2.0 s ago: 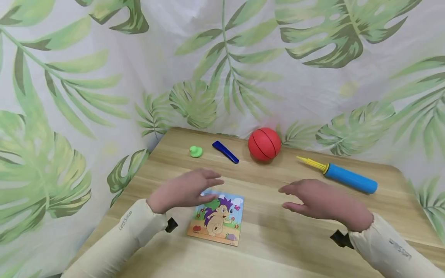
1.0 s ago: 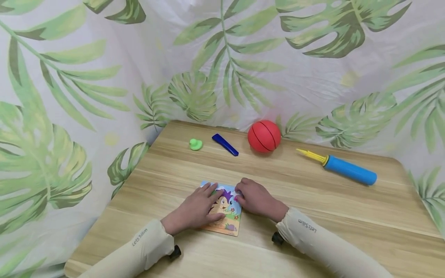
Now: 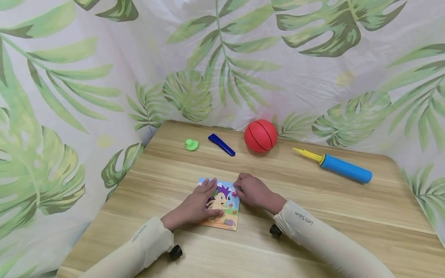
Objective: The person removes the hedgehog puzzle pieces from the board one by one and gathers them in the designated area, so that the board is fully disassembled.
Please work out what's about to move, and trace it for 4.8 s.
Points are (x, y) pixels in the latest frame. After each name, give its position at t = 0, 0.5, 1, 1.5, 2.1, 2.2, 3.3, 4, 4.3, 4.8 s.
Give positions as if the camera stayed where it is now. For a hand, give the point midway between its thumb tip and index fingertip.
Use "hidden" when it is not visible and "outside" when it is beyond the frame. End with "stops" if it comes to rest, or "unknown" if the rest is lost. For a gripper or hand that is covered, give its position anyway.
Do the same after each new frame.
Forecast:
puzzle piece with pink butterfly: (232, 191) (232, 191) (232, 191) (230, 191) (232, 188) (233, 187) (288, 190) stops
right hand: (228, 190) (225, 188) (224, 188) (223, 187) (225, 183) (228, 180) (280, 185) (277, 176) (265, 177) (225, 186)

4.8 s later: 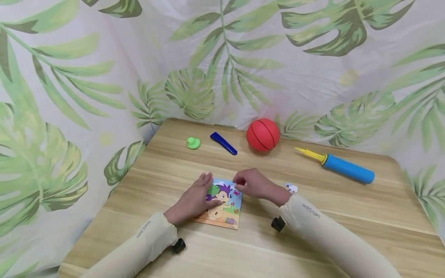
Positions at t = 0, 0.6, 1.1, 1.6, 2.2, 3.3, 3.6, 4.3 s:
puzzle piece with purple spikes and cloud: (220, 187) (220, 187) (220, 187) (220, 187) (219, 187) (253, 178) (263, 182) (266, 182)
right hand: (227, 185) (212, 184) (212, 183) (215, 182) (215, 181) (246, 173) (256, 177) (259, 175)

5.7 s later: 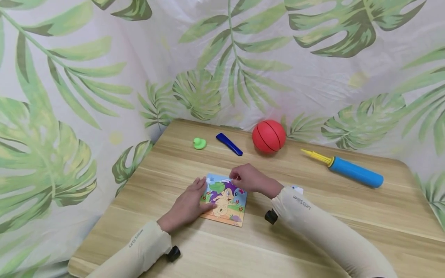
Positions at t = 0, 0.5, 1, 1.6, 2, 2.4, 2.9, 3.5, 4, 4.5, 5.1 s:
puzzle piece with sky and green leaves: (212, 182) (212, 182) (212, 182) (212, 183) (213, 182) (238, 173) (253, 176) stops
left hand: (204, 192) (203, 192) (204, 197) (203, 197) (204, 197) (203, 197) (202, 194) (202, 193) (217, 193) stops
right hand: (223, 181) (216, 181) (211, 181) (210, 183) (207, 178) (232, 169) (246, 171) (251, 166) (239, 176) (230, 191) (226, 194)

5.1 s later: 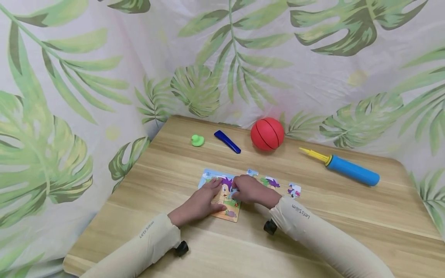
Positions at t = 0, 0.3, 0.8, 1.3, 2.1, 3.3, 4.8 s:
puzzle piece with hedgehog nose and flowers: (232, 196) (233, 194) (255, 187) (288, 203) stops
right hand: (224, 192) (224, 194) (249, 184) (281, 201) (282, 188) (222, 187) (213, 181)

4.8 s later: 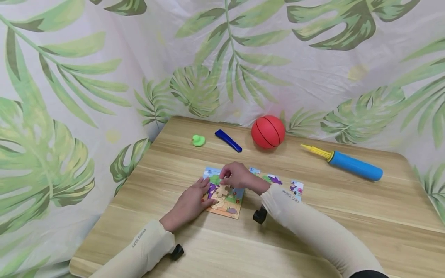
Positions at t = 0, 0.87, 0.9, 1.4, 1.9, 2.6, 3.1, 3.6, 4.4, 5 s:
puzzle piece with beige hedgehog body: (222, 190) (270, 197) stops
right hand: (214, 181) (261, 184) (261, 183) (247, 172) (219, 176) (204, 187) (202, 185) stops

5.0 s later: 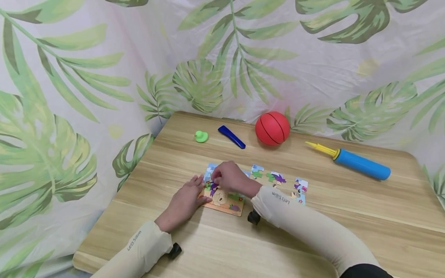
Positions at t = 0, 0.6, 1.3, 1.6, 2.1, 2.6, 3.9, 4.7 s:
puzzle piece with purple spikes and grass: (212, 185) (212, 180) (257, 186) (256, 187) (255, 190) (255, 190) (255, 190) hidden
orange puzzle piece with lilac stone: (234, 207) (234, 207) (234, 207) (227, 207) (227, 208) (227, 208) (227, 208) (252, 200)
right hand: (206, 180) (203, 171) (250, 179) (249, 182) (252, 175) (226, 186) (215, 201) (243, 191)

